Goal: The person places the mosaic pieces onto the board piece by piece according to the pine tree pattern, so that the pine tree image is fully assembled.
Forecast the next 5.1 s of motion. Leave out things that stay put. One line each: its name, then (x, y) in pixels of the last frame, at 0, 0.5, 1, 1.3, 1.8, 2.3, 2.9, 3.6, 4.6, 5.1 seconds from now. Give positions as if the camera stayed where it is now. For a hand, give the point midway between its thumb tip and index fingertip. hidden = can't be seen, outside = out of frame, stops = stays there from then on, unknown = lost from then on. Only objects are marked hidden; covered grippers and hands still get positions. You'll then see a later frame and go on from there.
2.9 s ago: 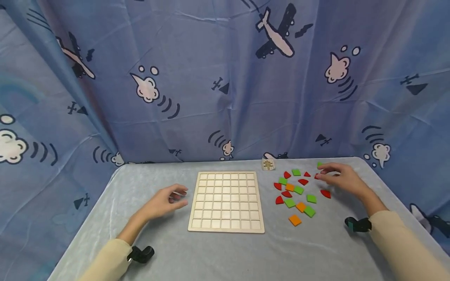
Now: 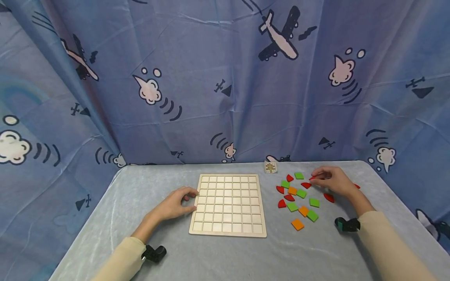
small red triangle tile: (313, 178) (314, 180) (305, 181) (293, 180) (267, 180) (246, 178) (231, 177) (228, 178) stops
right hand: (317, 178) (319, 181) (310, 181) (299, 179) (275, 180) (253, 177) (239, 177) (235, 178) stops

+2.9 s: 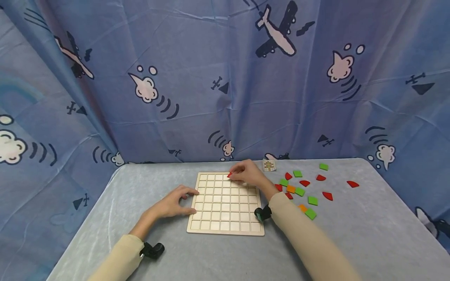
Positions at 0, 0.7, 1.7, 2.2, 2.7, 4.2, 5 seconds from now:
right hand: (237, 175) (233, 176) (233, 177) (233, 176) (239, 174) (286, 186) (285, 189)

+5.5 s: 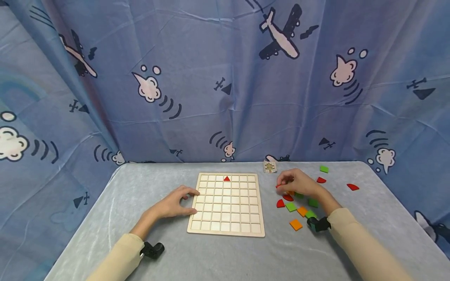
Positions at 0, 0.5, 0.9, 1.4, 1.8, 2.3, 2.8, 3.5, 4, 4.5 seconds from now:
red quarter-circle tile: (279, 186) (274, 181) (271, 181) (270, 185) (268, 183) (251, 183) (235, 184) (223, 185) stops
right hand: (284, 188) (280, 181) (277, 178) (278, 181) (275, 181) (259, 181) (243, 181) (230, 182) stops

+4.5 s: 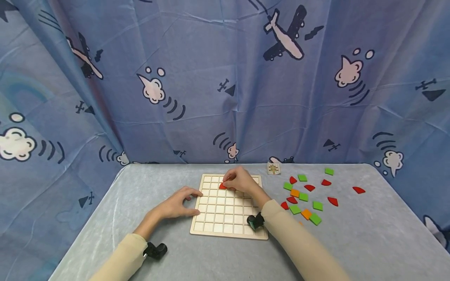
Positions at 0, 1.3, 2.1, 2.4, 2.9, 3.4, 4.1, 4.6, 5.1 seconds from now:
right hand: (231, 184) (238, 180) (276, 183) (286, 187) (295, 192) (298, 196) (296, 201) stops

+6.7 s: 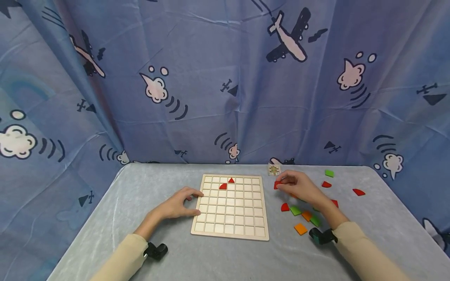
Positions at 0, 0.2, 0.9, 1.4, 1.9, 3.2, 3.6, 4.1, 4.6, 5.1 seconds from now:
red quarter-circle tile: (277, 185) (273, 185) (258, 186) (248, 186) (241, 186) stops
right hand: (283, 184) (279, 182) (265, 182) (253, 183) (246, 183) (248, 184) (265, 181) (285, 184) (296, 194) (302, 202)

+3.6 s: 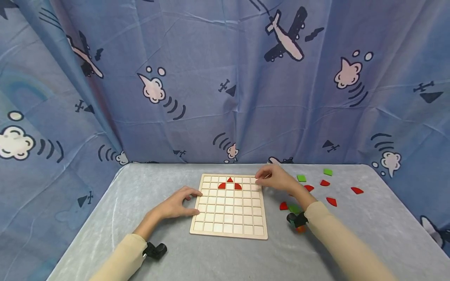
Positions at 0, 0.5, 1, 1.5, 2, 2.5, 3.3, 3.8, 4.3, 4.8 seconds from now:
green square tile: (295, 209) (295, 209) (295, 209) (295, 209) (295, 209) (294, 209) (292, 201) (279, 193) (259, 187) (244, 185)
right hand: (263, 181) (284, 183) (295, 193) (300, 201) (300, 208) (300, 209) (299, 198) (287, 190) (267, 185) (252, 181)

